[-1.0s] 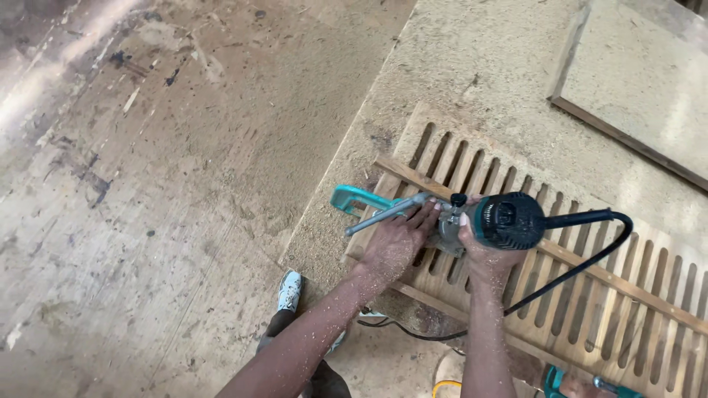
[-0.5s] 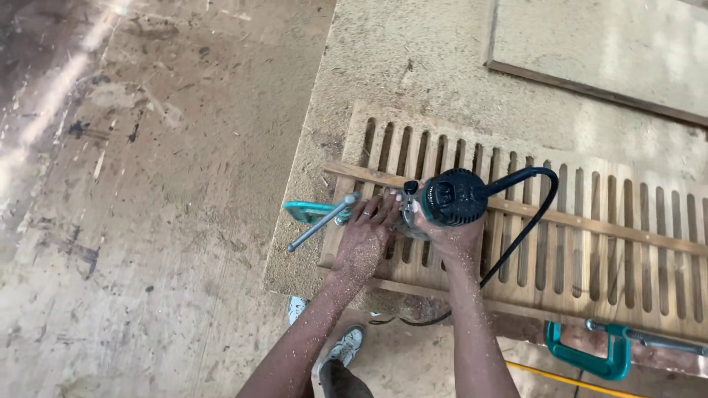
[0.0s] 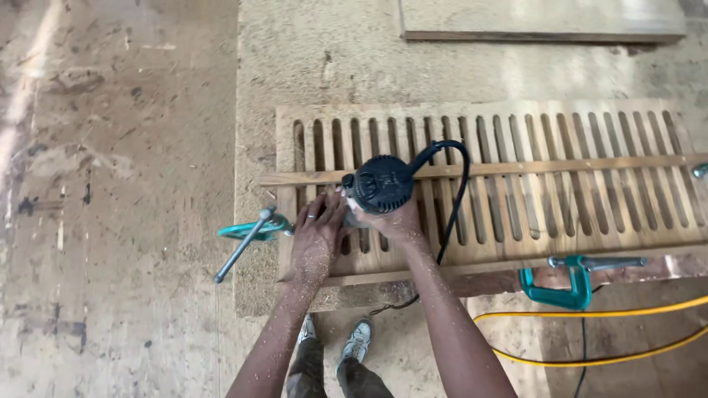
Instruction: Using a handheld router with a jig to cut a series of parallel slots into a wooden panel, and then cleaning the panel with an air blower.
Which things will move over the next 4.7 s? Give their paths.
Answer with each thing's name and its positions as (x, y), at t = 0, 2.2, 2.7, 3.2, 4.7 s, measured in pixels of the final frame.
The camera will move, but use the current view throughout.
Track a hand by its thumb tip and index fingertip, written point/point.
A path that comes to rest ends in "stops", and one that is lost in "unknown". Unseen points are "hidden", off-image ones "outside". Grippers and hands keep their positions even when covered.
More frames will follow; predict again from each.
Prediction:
black and teal corded trim router: (377, 189) hidden hidden (373, 213) (393, 221)
left hand: (353, 232)/(348, 199) (351, 278)/(345, 232) (335, 220)/(336, 205) (344, 238)/(343, 205) (363, 296)/(339, 215)

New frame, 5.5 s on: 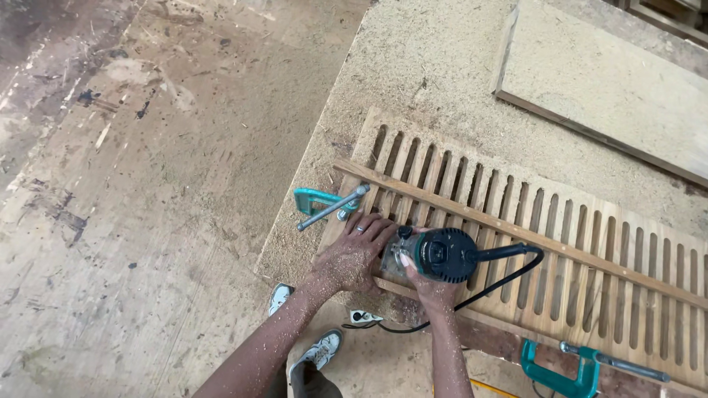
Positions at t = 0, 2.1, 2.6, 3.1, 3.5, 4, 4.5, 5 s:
black and teal corded trim router: (437, 255) hidden (435, 259) (436, 243) (441, 229) (443, 216) (445, 216) (431, 214)

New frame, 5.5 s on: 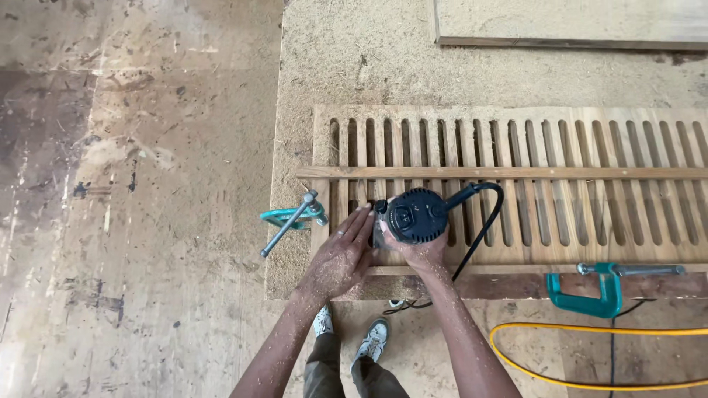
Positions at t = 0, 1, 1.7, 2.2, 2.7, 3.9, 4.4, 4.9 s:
black and teal corded trim router: (412, 218) (404, 166) (404, 165) (418, 165) (426, 177) (430, 200) (430, 188) (431, 191)
left hand: (381, 250)/(374, 216) (387, 229)/(378, 198) (401, 219)/(390, 214) (412, 219)/(397, 208) (403, 243)/(392, 211) (391, 242)/(388, 203) (383, 236)/(386, 199) (388, 236)/(387, 200)
right hand: (381, 232)/(404, 203) (378, 161)/(399, 150) (379, 160)/(394, 158) (385, 159)/(402, 155) (399, 184)/(420, 157) (390, 204)/(411, 182) (395, 205)/(412, 177) (396, 201)/(412, 181)

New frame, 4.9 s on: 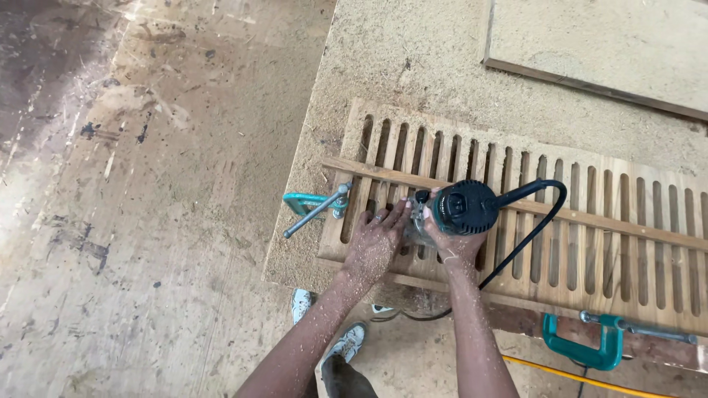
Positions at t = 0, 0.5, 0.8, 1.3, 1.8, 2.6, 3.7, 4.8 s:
black and teal corded trim router: (456, 210) (457, 202) (456, 201) (459, 202) (461, 203) (457, 208) (443, 217) (437, 234)
left hand: (401, 245)/(407, 209) (409, 238)/(410, 200) (410, 236)/(412, 199) (411, 237)/(413, 200) (409, 236)/(417, 201) (423, 290)/(418, 206) (417, 305)/(413, 226) (415, 258)/(411, 205)
right hand: (418, 212)/(439, 196) (418, 198)/(440, 186) (422, 197)/(436, 183) (416, 201)/(444, 188) (426, 205)/(444, 189) (421, 209)/(440, 196) (411, 221)/(435, 208) (412, 235)/(442, 223)

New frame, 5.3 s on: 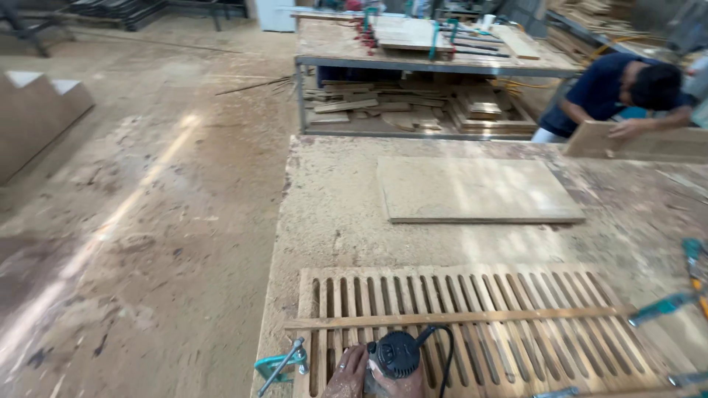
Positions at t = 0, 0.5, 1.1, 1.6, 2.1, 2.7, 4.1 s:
black and teal corded trim router: (390, 371) (388, 378) (396, 347) (406, 367) (415, 381) (404, 354) (426, 379)
left hand: (372, 372)/(367, 345) (376, 390)/(367, 356) outside/(363, 344) outside/(365, 352) outside/(366, 370) outside outside/(364, 367)

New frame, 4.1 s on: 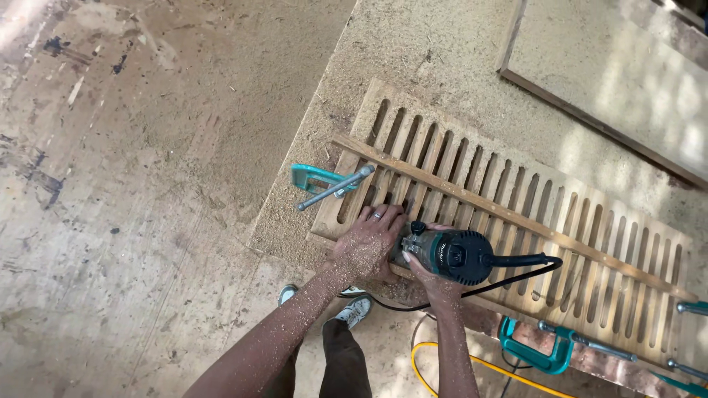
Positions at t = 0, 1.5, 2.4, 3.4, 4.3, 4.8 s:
black and teal corded trim router: (449, 254) (464, 208) (467, 204) (456, 215) (455, 185) (446, 180)
left hand: (393, 281)/(405, 220) (393, 287)/(401, 210) (397, 279)/(418, 210) (407, 252)/(416, 206) (424, 233)/(418, 203) (432, 231)/(420, 218)
right hand: (407, 257)/(453, 230) (411, 207)/(455, 185) (426, 205)/(465, 180) (430, 211)/(450, 200) (439, 164)/(454, 162) (425, 163)/(435, 167)

